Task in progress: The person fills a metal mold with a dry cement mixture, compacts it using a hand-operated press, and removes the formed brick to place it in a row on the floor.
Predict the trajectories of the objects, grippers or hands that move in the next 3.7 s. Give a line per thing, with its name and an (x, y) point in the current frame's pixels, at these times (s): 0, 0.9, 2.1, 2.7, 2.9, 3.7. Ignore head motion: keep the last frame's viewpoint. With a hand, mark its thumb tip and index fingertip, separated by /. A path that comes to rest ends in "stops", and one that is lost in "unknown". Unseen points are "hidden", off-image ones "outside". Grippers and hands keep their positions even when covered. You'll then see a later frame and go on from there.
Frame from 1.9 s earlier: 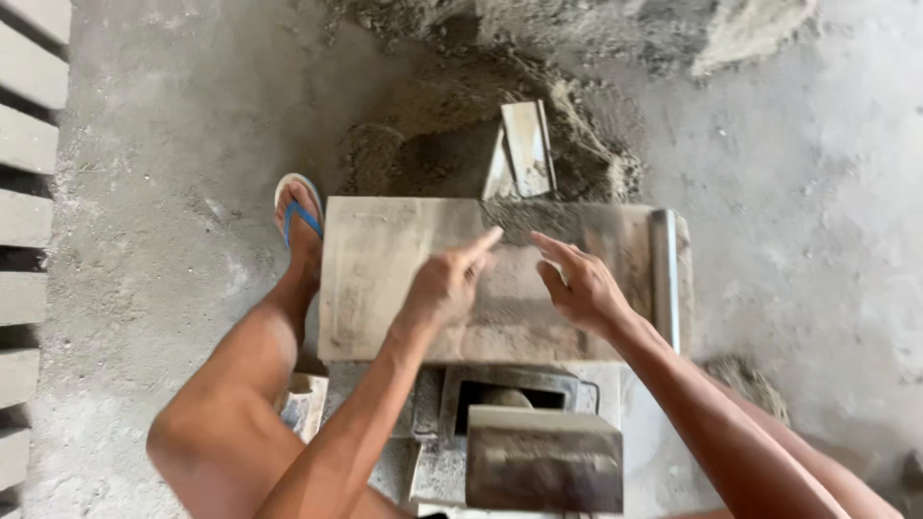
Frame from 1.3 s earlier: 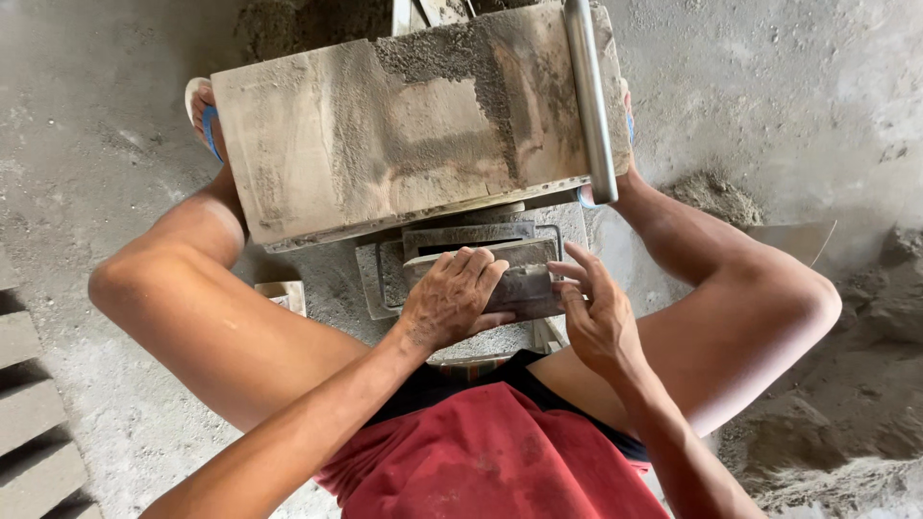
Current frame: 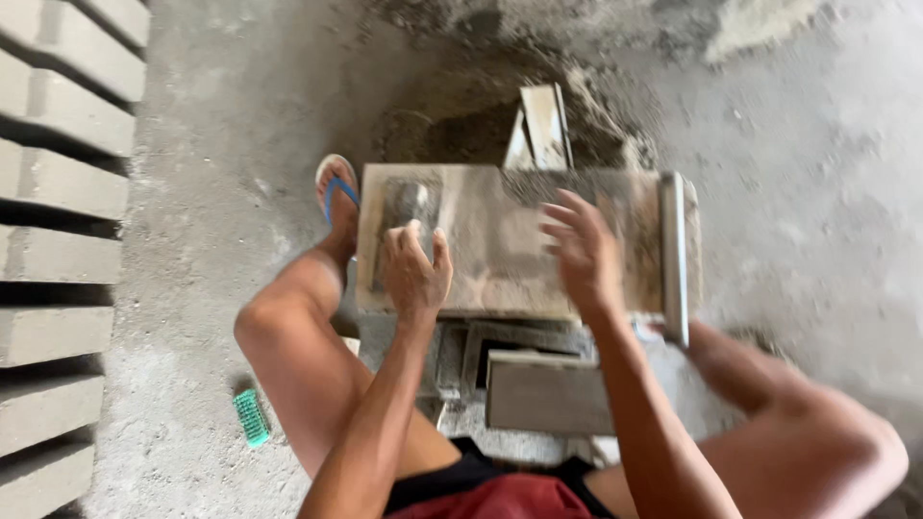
fresh gray cement brick: (551, 395) (555, 360) hidden hidden hidden outside
dark press plate with raised block: (407, 231) (416, 213) stops
left hand: (441, 243)/(416, 237) (460, 310)/(479, 328) unknown
right hand: (565, 255)/(557, 204) (634, 344)/(610, 345) unknown

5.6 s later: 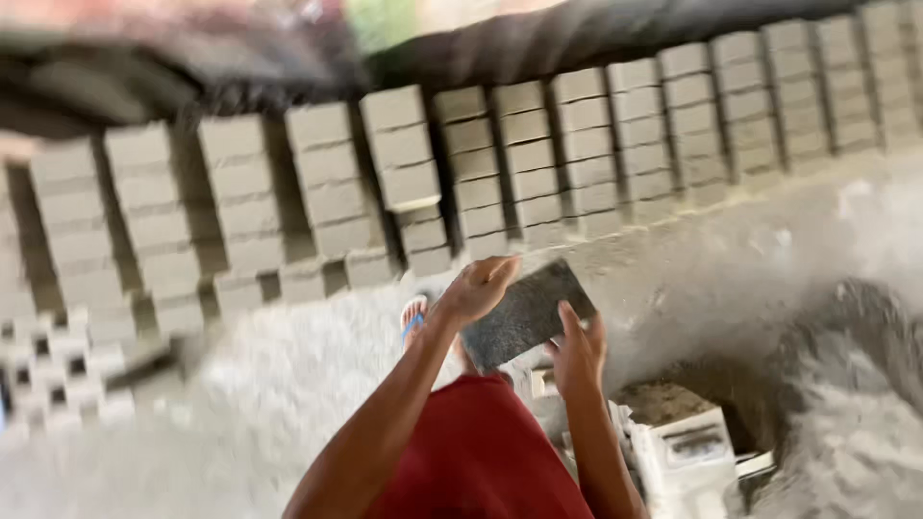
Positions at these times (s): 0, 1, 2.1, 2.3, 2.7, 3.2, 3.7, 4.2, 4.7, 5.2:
black rectangular base plate: (528, 314) outside outside outside outside outside outside hidden hidden hidden
pale ridged scraper board: hidden hidden (744, 467) (744, 467) (744, 467) (744, 467) (744, 467) (744, 467) (744, 467) (794, 458)
pale flat scraper board: hidden (751, 469) (751, 469) (751, 469) (751, 469) (751, 469) (751, 469) (751, 469) (751, 469) (802, 497)
left hand: (514, 273)/(526, 263) outside outside/(729, 509) outside/(730, 506) outside (625, 471)/(609, 465) (671, 498)/(657, 502) (743, 490)/(729, 488) (758, 468)/(752, 458) (786, 459)/(780, 451)
right hand: (567, 317)/(582, 314) outside outside outside outside outside outside outside (783, 505)/(786, 505) (808, 507)/(804, 506)

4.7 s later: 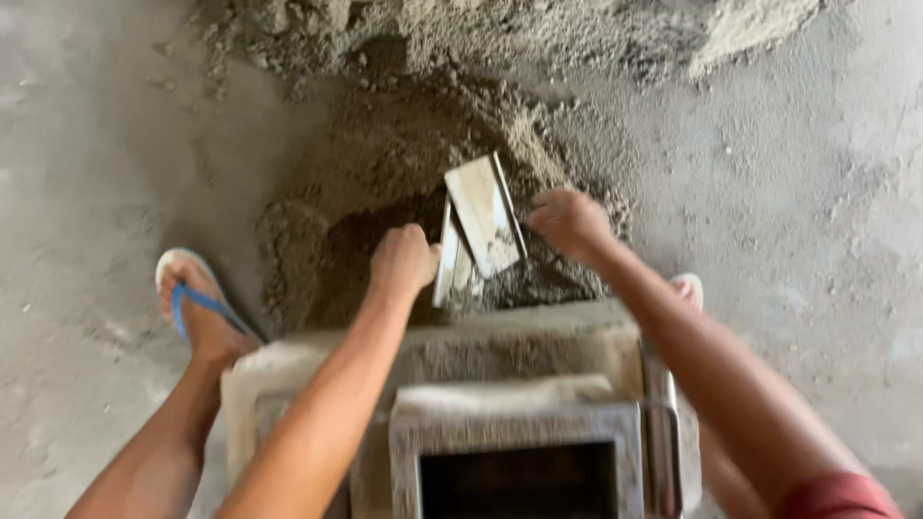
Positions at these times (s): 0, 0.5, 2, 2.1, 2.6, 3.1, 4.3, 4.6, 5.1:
pale ridged scraper board: (453, 262) (425, 179) (423, 187) (431, 206) (479, 258) (517, 366) (489, 323) (486, 282) (392, 264)
pale flat scraper board: (485, 215) (549, 147) (598, 177) (617, 198) (615, 270) outside outside (528, 385) (484, 283)
left hand: (439, 265)/(422, 263) (415, 204)/(408, 202) (414, 327)/(403, 277) (422, 368)/(408, 312) (438, 443)/(443, 410) (475, 517)/(473, 507) outside/(470, 496) (438, 508)/(471, 473) (379, 439)/(367, 389)
right hand: (526, 236)/(536, 215) (564, 148)/(564, 152) (601, 279)/(589, 268) (617, 308)/(600, 301) (687, 445)/(659, 451) outside outside outside (538, 380)/(530, 358)

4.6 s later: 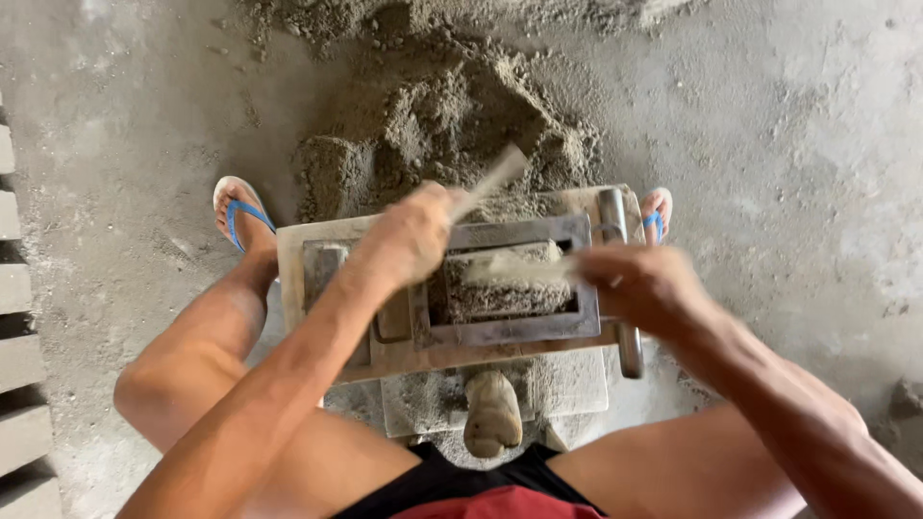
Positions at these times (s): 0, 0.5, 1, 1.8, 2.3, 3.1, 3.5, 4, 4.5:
pale ridged scraper board: (483, 185) (406, 182) (458, 230) (384, 209) (413, 149) (436, 126) stops
pale flat scraper board: (522, 270) (484, 202) (568, 222) (690, 250) (558, 131) (484, 116) stops
wooden tamper with block handle: hidden hidden hidden (321, 407) (321, 407) (321, 407) (302, 423) (281, 441) (263, 456)
left hand: (443, 238)/(466, 229) (402, 206)/(392, 191) (459, 323)/(446, 294) (383, 272)/(400, 232) (413, 129)/(404, 124) (381, 282)/(383, 283) (374, 289)/(365, 273) (232, 325)/(228, 305) (316, 437)/(275, 431)
right hand: (579, 277)/(569, 276) (515, 188)/(511, 184) (601, 288)/(588, 261) (695, 287)/(710, 320) (579, 120)/(592, 127) (536, 370)/(543, 369) (509, 360)/(515, 367) (315, 341)/(342, 352) (235, 468)/(245, 468)

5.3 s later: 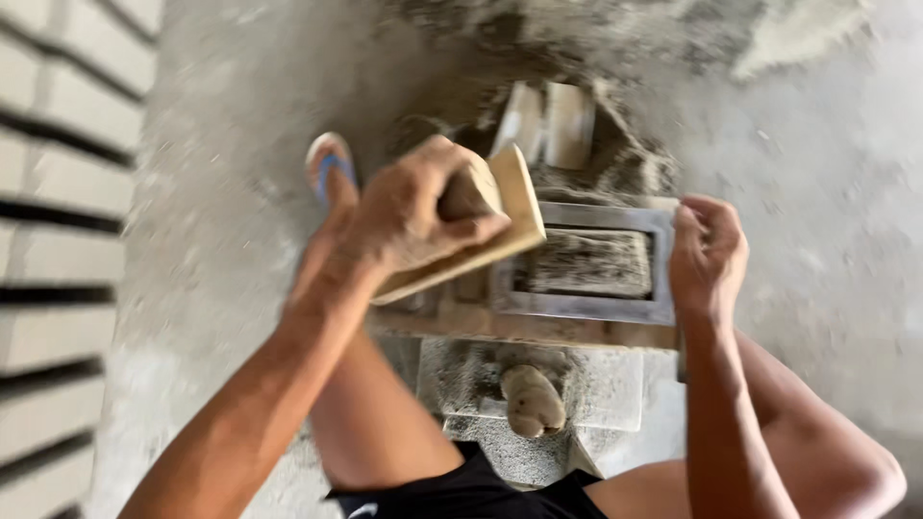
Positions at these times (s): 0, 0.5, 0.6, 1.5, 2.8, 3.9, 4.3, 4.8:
wooden tamper with block handle: (461, 223) (648, 242) (641, 250) (599, 262) (581, 260) (603, 260) (616, 252) (632, 274)
steel pipe: (694, 283) (694, 283) (705, 317) (662, 336) (620, 335) (673, 259) (701, 334) (696, 277)
left hand: (498, 238)/(474, 184) (685, 281)/(662, 239) (678, 284)/(656, 242) (549, 306)/(557, 222) (540, 311)/(542, 232) (544, 309)/(547, 230) (603, 304)/(599, 246) (610, 294)/(607, 251)
right hand: (680, 227)/(679, 221) (724, 345)/(731, 339) (729, 370)/(729, 357) (670, 273)/(654, 310) (633, 287)/(613, 329) (668, 304)/(672, 308) (725, 306)/(700, 341) (683, 310)/(666, 256)

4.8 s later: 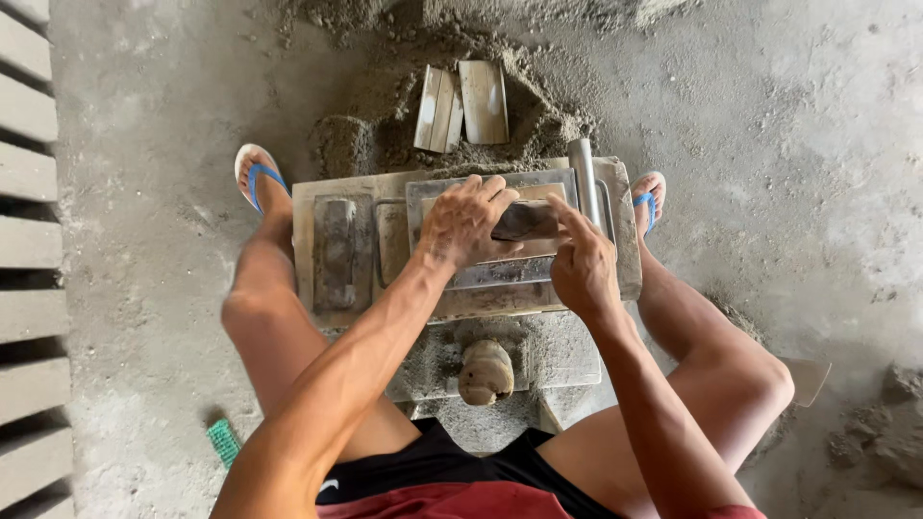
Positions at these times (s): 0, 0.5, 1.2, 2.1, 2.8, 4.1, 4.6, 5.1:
wooden tamper with block handle: (505, 222) (86, 275) (49, 461) hidden hidden hidden hidden hidden
thin flat metal sheet: (803, 379) (803, 379) (803, 379) (803, 379) (778, 426) (883, 291) (617, 251) (426, 251)
left hand: (515, 247)/(505, 207) (207, 264)/(159, 240) (221, 256)/(200, 234) (587, 227)/(563, 181) (856, 361)/(820, 344) (687, 211)/(683, 183) (454, 216)/(451, 184) (360, 209)/(369, 175)
right hand: (572, 249)/(550, 201) (233, 252)/(179, 210) (204, 295)/(182, 264) (647, 165)/(662, 138) (769, 445)/(770, 450) (824, 309)/(843, 307) (601, 267)/(627, 258) (451, 250)/(469, 223)

